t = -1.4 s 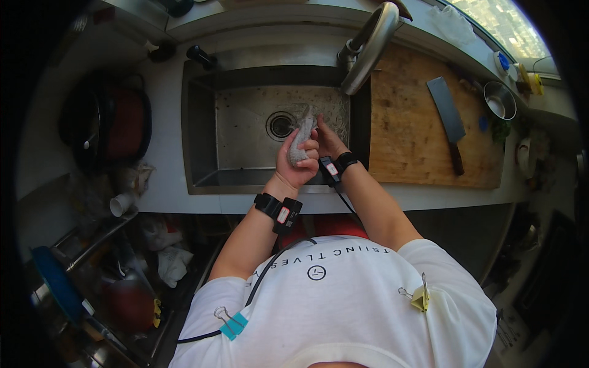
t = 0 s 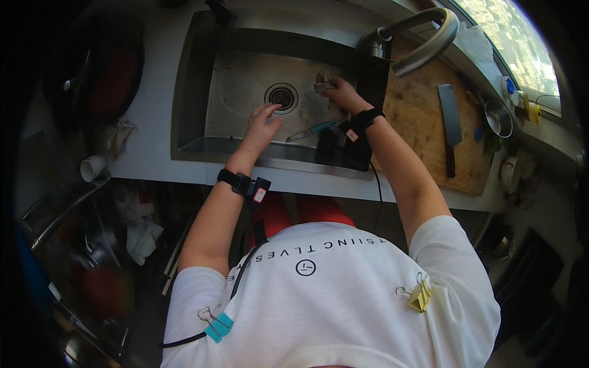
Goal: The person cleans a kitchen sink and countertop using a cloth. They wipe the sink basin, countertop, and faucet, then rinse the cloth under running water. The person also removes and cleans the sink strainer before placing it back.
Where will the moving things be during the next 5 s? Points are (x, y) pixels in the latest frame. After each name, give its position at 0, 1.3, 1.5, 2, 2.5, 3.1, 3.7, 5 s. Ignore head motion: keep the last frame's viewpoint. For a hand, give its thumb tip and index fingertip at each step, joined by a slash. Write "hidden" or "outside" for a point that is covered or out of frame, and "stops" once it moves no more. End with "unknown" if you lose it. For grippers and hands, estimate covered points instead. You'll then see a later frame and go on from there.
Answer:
grey cleaning cloth: (323, 85) hidden hidden (222, 127) (237, 119) stops
small knife with turquoise handle: (311, 131) (311, 131) (311, 131) (311, 131) (311, 131) (280, 114) (262, 101) (254, 165)
dark scouring pad: (327, 140) (327, 140) (327, 140) (327, 140) (327, 140) (327, 140) (327, 140) (272, 135)
left hand: (280, 119)/(279, 106) (202, 135)/(205, 133) (203, 136)/(206, 134) (202, 137)/(203, 122) (203, 138)/(205, 128) (202, 138)/(205, 131) (237, 115)/(242, 117) (256, 166)/(263, 170)
right hand: (322, 90)/(326, 79) (354, 129)/(357, 132) (345, 154)/(348, 155) (221, 121)/(226, 117) (333, 120)/(334, 120) (300, 129)/(296, 122) (267, 118)/(263, 118) (275, 129)/(275, 120)

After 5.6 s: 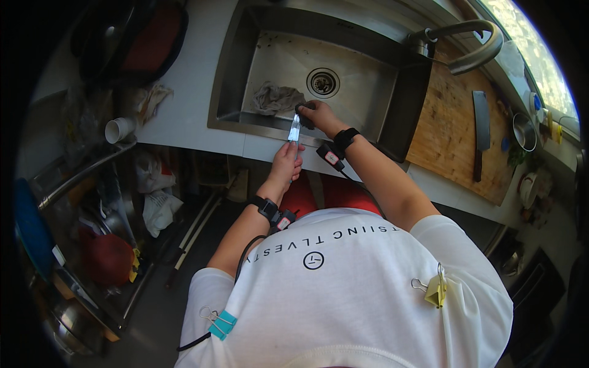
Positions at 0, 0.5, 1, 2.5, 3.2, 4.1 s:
dark scouring pad: (306, 115) (309, 122) (310, 124) (302, 120) (340, 109) (312, 94)
right hand: (296, 111)/(300, 113) (300, 113)/(301, 116) (301, 112)/(301, 114) (299, 122)/(303, 112) (333, 103)/(338, 101) (310, 101)/(310, 95)

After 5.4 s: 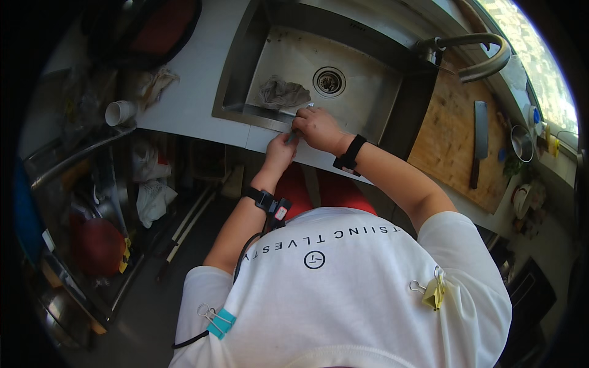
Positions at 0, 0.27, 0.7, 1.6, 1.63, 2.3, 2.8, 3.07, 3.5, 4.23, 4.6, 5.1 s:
small knife with turquoise handle: (292, 135) (292, 135) (293, 134) (299, 123) (301, 121) (326, 123) (404, 147) (400, 148) (394, 146) (391, 143) stops
dark scouring pad: hidden hidden (301, 124) hidden hidden (368, 119) stops
cleaver with dark handle: (481, 132) (481, 132) (481, 132) (481, 132) (481, 132) (478, 127) (481, 139) (457, 141) (453, 128) (448, 125) stops
left hand: (298, 138)/(297, 141) (298, 136)/(297, 139) (298, 136)/(297, 140) (300, 130)/(301, 134) (302, 129)/(302, 132) (322, 129)/(320, 133) (401, 150)/(396, 154) (397, 148)/(390, 153) (394, 145)/(387, 150) (390, 143)/(384, 147) stops
right hand: (303, 133)/(300, 130) (304, 127)/(302, 124) (306, 121)/(304, 118) (342, 93)/(332, 89) (343, 92)/(331, 87) (473, 154)/(483, 148) (461, 161)/(465, 156) (445, 163)/(442, 167) (438, 150)/(436, 153) stops

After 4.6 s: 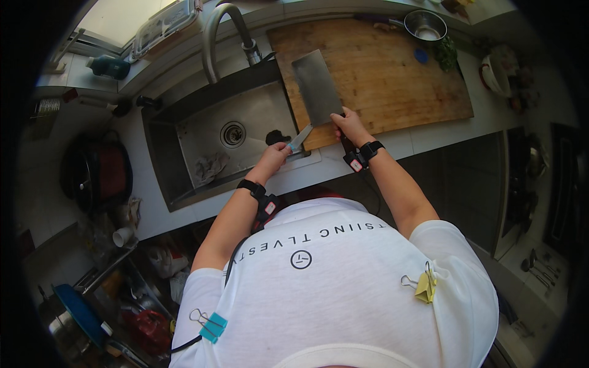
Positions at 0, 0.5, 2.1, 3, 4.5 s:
cleaver with dark handle: (318, 88) (319, 86) (319, 85) (309, 127) (306, 127)
left hand: (290, 146)/(292, 153) (291, 147)/(292, 153) (294, 147)/(294, 152) (299, 151)/(297, 160) (304, 145)/(302, 151)
right hand: (331, 115)/(334, 118) (333, 113)/(336, 116) (331, 114)/(332, 117) (345, 165)/(335, 142) (334, 165)/(330, 144)

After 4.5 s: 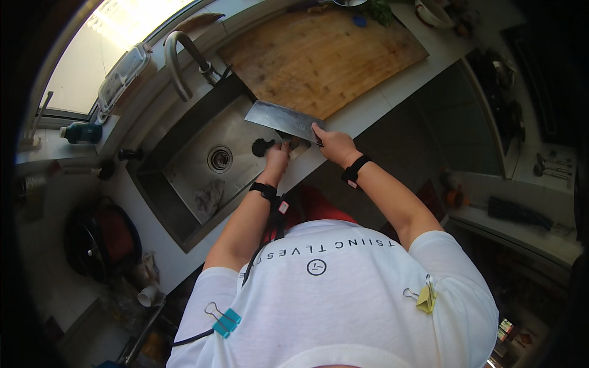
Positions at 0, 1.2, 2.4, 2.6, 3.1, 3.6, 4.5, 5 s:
small knife with turquoise handle: (285, 141) (286, 143) (289, 123) (291, 119) (290, 120) (286, 141) (291, 119) (291, 118)
cleaver with dark handle: (284, 121) (277, 122) (281, 130) (281, 128) (277, 130) stops

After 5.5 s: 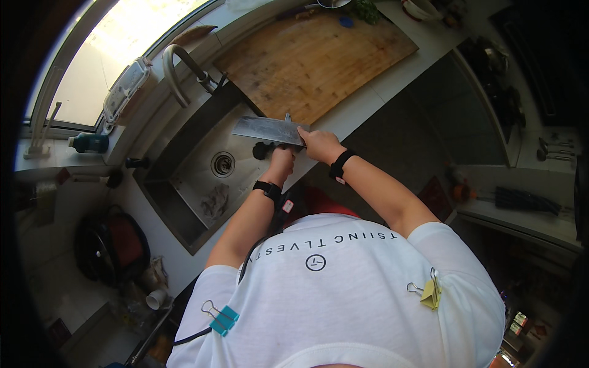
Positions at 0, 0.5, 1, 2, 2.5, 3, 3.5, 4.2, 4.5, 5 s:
small knife with turquoise handle: (287, 121) (284, 143) (286, 143) (289, 142) (288, 143) (288, 144) (258, 155) (230, 182) (228, 188) (219, 199)
cleaver with dark handle: (269, 131) (270, 128) (274, 123) (274, 118) (274, 117) (273, 118) (319, 90) (305, 101) (294, 105) (235, 125)
left hand: (293, 142)/(294, 148) (292, 144)/(292, 148) (293, 143)/(293, 148) (294, 141)/(294, 146) (295, 142)/(293, 146) (294, 144)/(292, 147) (262, 158)/(265, 164) (236, 184)/(240, 189) (234, 191)/(238, 196) (225, 200)/(230, 204)
right hand: (310, 141)/(306, 133) (311, 139)/(305, 129) (311, 142)/(307, 134) (309, 140)/(306, 134) (310, 141)/(307, 135) (309, 140)/(306, 134) (328, 120)/(332, 126) (317, 125)/(322, 133) (306, 129)/(311, 135) (266, 146)/(270, 140)

